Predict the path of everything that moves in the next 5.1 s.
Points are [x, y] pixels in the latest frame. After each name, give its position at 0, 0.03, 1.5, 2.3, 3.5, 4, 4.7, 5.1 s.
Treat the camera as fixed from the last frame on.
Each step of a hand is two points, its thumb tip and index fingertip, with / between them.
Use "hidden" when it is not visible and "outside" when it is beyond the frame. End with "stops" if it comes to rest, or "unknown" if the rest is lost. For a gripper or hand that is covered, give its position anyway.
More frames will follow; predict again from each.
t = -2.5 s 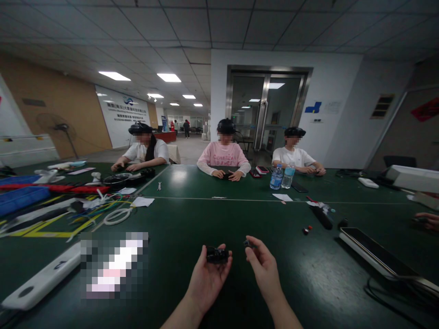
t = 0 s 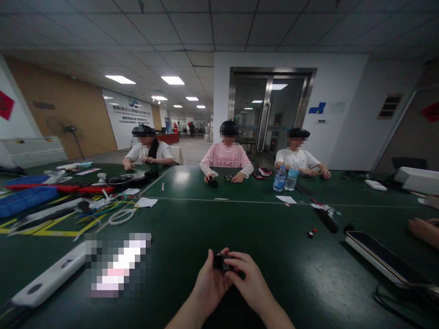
tiny dark plastic part: hidden hidden [228, 263] [226, 268] hidden [236, 255] [261, 242] [261, 243]
left hand: [215, 250]/[228, 250] [215, 250]/[228, 250] [220, 275]/[221, 251] [219, 274]/[222, 257] stops
right hand: [230, 273]/[223, 261] [231, 273]/[224, 261] [233, 270]/[230, 255] [229, 278]/[225, 263] [228, 277]/[225, 269] [237, 259]/[235, 252] [261, 247]/[262, 239] [261, 247]/[263, 238]

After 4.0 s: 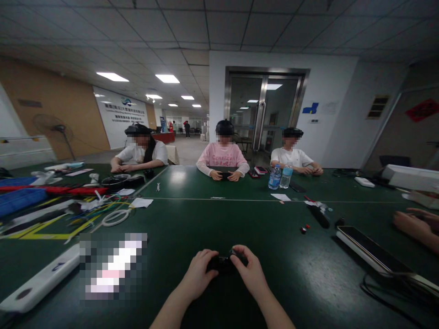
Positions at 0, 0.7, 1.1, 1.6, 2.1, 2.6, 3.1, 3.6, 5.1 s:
tiny dark plastic part: [232, 252] [256, 239] [257, 239] hidden hidden hidden [222, 263] [222, 262] hidden
right hand: [233, 256]/[232, 249] [257, 243]/[257, 236] [256, 243]/[258, 235] [229, 266]/[225, 257] [225, 273]/[219, 263] [226, 273]/[220, 262] [228, 271]/[223, 256] [229, 270]/[224, 257] [224, 271]/[222, 264]

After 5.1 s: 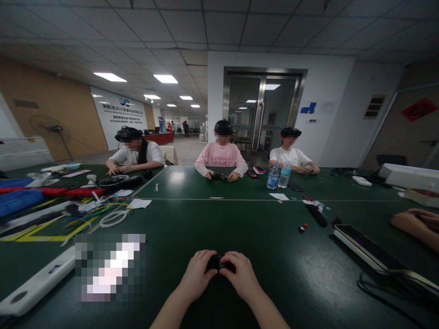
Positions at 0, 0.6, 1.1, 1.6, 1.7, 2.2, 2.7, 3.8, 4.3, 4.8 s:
tiny dark plastic part: hidden [228, 255] [240, 245] [251, 238] [252, 237] [251, 237] [233, 256] [221, 264] stops
right hand: [222, 271]/[220, 263] [229, 258]/[227, 253] [240, 249]/[239, 243] [251, 243]/[251, 236] [253, 243]/[253, 236] [251, 243]/[252, 237] [234, 259]/[232, 253] [228, 272]/[222, 255] [227, 271]/[222, 257] [227, 271]/[222, 259]

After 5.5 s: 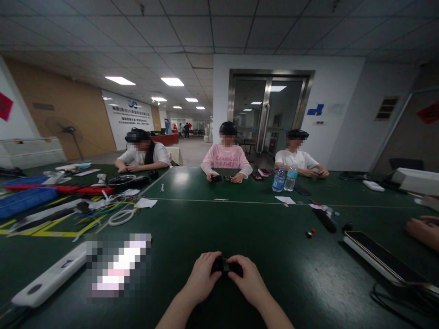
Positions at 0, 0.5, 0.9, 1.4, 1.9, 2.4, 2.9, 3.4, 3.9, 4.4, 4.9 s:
tiny dark plastic part: [226, 267] [226, 267] [226, 267] [229, 264] [231, 261] [233, 258] [245, 247] [255, 242] [257, 243] [252, 245] [247, 247]
right hand: [232, 274]/[228, 264] [233, 274]/[228, 263] [233, 274]/[228, 264] [230, 276]/[226, 266] [229, 274]/[226, 267] [234, 261]/[232, 257] [247, 250]/[245, 243] [259, 246]/[257, 238] [259, 246]/[258, 238] [252, 249]/[252, 242] [248, 251]/[247, 243]

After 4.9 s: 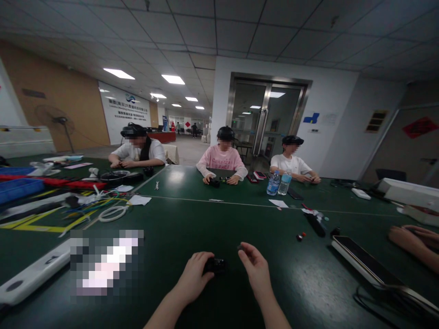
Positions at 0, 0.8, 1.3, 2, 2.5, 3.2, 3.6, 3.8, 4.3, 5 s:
small black device: [215, 264] [212, 265] [211, 264] [212, 263] [212, 261] [215, 256] [216, 258] [216, 257] [215, 255] [212, 261]
tiny dark plastic part: [239, 248] hidden hidden [218, 266] [218, 265] [221, 258] [220, 259] [220, 259] [221, 258] [218, 262]
left hand: [209, 274]/[214, 256] [209, 273]/[214, 258] [209, 273]/[215, 256] [210, 269]/[216, 253] [210, 270]/[214, 253] [213, 262]/[215, 248] [213, 262]/[217, 255] [215, 260]/[217, 259] [210, 249]/[212, 249] [206, 248]/[221, 253]
right hand: [240, 251]/[240, 244] [221, 273]/[214, 266] [221, 274]/[214, 266] [221, 274]/[217, 261] [221, 272]/[217, 260] [224, 264]/[221, 252] [223, 265]/[220, 254] [223, 266]/[220, 255] [222, 267]/[221, 253] [220, 272]/[217, 259]

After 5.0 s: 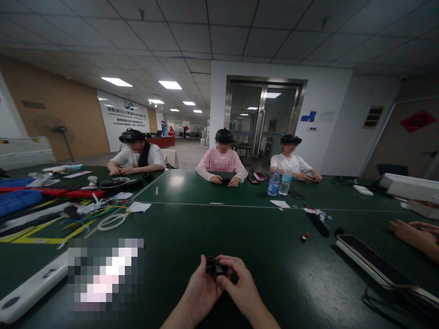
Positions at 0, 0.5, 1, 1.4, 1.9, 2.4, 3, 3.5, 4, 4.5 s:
tiny dark plastic part: [219, 269] [221, 268] [223, 265] [223, 265] [224, 265] [223, 266] [224, 261] [233, 256] [244, 251] [228, 263]
left hand: [208, 254]/[222, 259] [210, 255]/[222, 259] [211, 255]/[222, 257] [211, 256]/[223, 258] [212, 256]/[223, 258] [212, 257]/[222, 256] [210, 256]/[220, 255] stops
right hand: [223, 279]/[219, 265] [223, 276]/[220, 266] [224, 272]/[222, 262] [225, 272]/[222, 262] [224, 272]/[222, 262] [224, 273]/[221, 262] [227, 267]/[225, 260] [235, 261]/[234, 251] [245, 256]/[244, 247] [229, 268]/[227, 259]

